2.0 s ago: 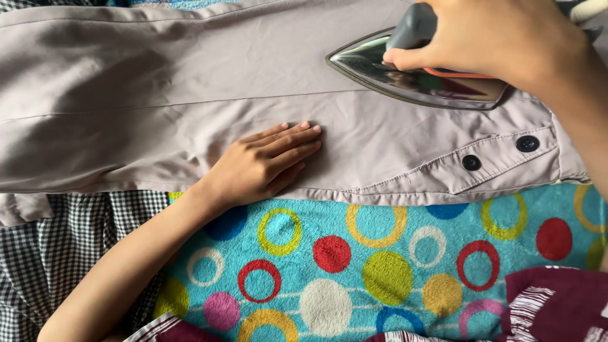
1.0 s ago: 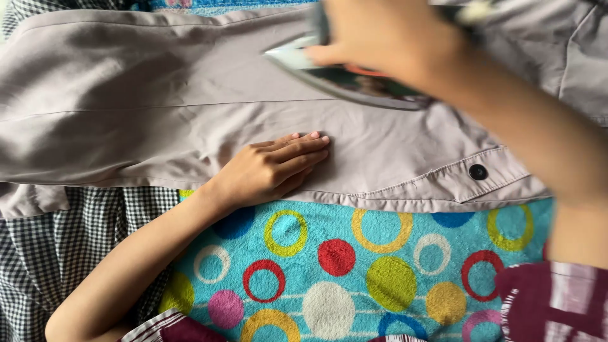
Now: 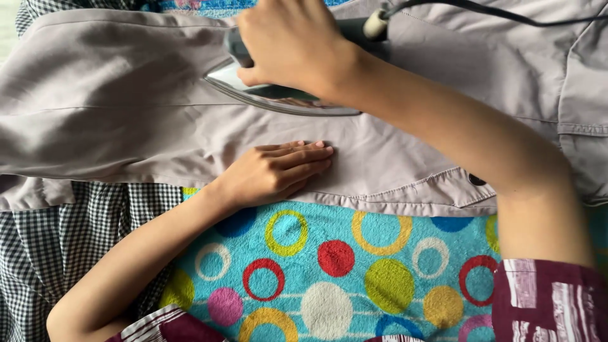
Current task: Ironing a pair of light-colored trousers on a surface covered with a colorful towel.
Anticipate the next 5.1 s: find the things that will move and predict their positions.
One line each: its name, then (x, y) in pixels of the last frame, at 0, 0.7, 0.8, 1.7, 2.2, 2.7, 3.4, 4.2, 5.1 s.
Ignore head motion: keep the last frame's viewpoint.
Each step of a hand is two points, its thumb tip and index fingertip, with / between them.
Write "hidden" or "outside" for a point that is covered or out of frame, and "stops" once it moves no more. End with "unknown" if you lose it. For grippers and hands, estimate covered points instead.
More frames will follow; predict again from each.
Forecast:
gray and chrome clothes iron: (299, 74) (442, 83) (413, 79) (374, 92) (289, 81) (341, 106) (479, 109) stops
left hand: (310, 176)/(326, 157) (308, 176)/(326, 158) (308, 176)/(326, 157) (303, 180)/(320, 166) (303, 181)/(324, 166) (302, 193)/(305, 184) (310, 157)/(317, 133) (313, 158)/(325, 113) (312, 158)/(326, 113)
right hand: (245, 67)/(263, 38) (383, 80)/(419, 47) (353, 77)/(388, 50) (315, 93)/(344, 64) (230, 89)/(255, 54) (289, 118)/(312, 85) (424, 110)/(460, 75) (421, 105)/(463, 74) (421, 105)/(463, 73)

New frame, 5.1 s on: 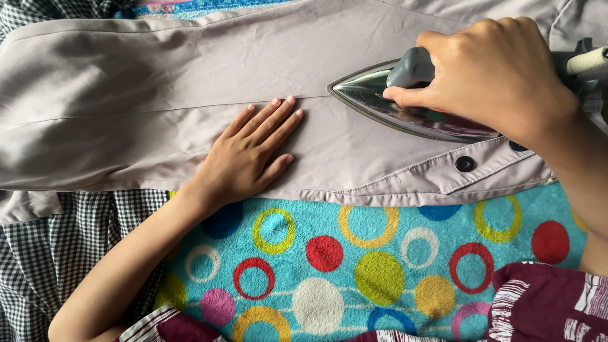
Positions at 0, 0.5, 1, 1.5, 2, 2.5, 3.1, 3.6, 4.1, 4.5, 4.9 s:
gray and chrome clothes iron: (448, 98) (448, 97) (448, 98) (448, 98) (443, 125) (429, 90) (264, 109) (355, 124) (266, 137) (403, 137) (445, 86)
left hand: (289, 156)/(300, 110) (289, 156)/(299, 110) (290, 156)/(299, 110) (290, 156)/(299, 110) (291, 174)/(285, 110) (279, 187)/(268, 133) (266, 204)/(286, 184) (277, 219)/(281, 198) (275, 224)/(279, 203) (263, 201)/(271, 193) (321, 182)/(340, 153)
right hand: (392, 96)/(432, 60) (392, 96)/(433, 62) (392, 98)/(433, 62) (392, 98)/(433, 62) (402, 163)/(423, 121) (379, 102)/(411, 58) (213, 134)/(225, 90) (310, 150)/(337, 108) (222, 167)/(236, 128) (357, 168)/(374, 121) (395, 84)/(435, 30)

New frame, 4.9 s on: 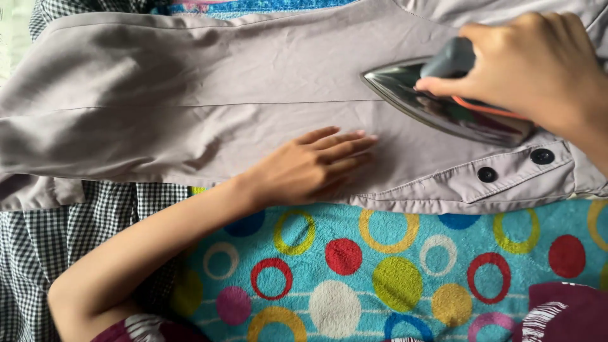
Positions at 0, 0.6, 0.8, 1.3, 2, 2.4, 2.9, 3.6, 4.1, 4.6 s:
gray and chrome clothes iron: (475, 95) (370, 54) (436, 55) (433, 55) (465, 119) (443, 98) (346, 60) (363, 71) (303, 59) (460, 123)
left hand: (344, 183)/(365, 155) (370, 187)/(401, 150) (371, 187)/(402, 150) (374, 186)/(406, 150) (307, 178)/(290, 91) (298, 178)/(263, 114) (295, 167)/(284, 122) (270, 163)/(283, 124) (269, 162)/(285, 123) (273, 159)/(283, 121)
right hand: (425, 91)/(468, 41) (315, 55)/(341, 12) (378, 49)/(392, 48) (370, 47)/(391, 48) (421, 151)/(444, 110) (394, 111)/(433, 73) (285, 58)/(313, 19) (305, 69)/(338, 30) (245, 52)/(275, 34) (420, 151)/(447, 117)

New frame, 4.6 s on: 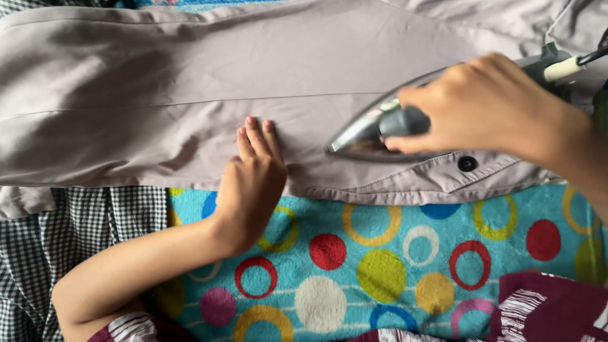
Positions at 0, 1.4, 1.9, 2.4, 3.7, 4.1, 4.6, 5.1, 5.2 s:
gray and chrome clothes iron: (439, 116) outside stops
left hand: (253, 158)/(262, 119) (441, 140)/(466, 90) (445, 142)/(472, 93) (423, 136)/(445, 87) (381, 106)/(386, 52) stops

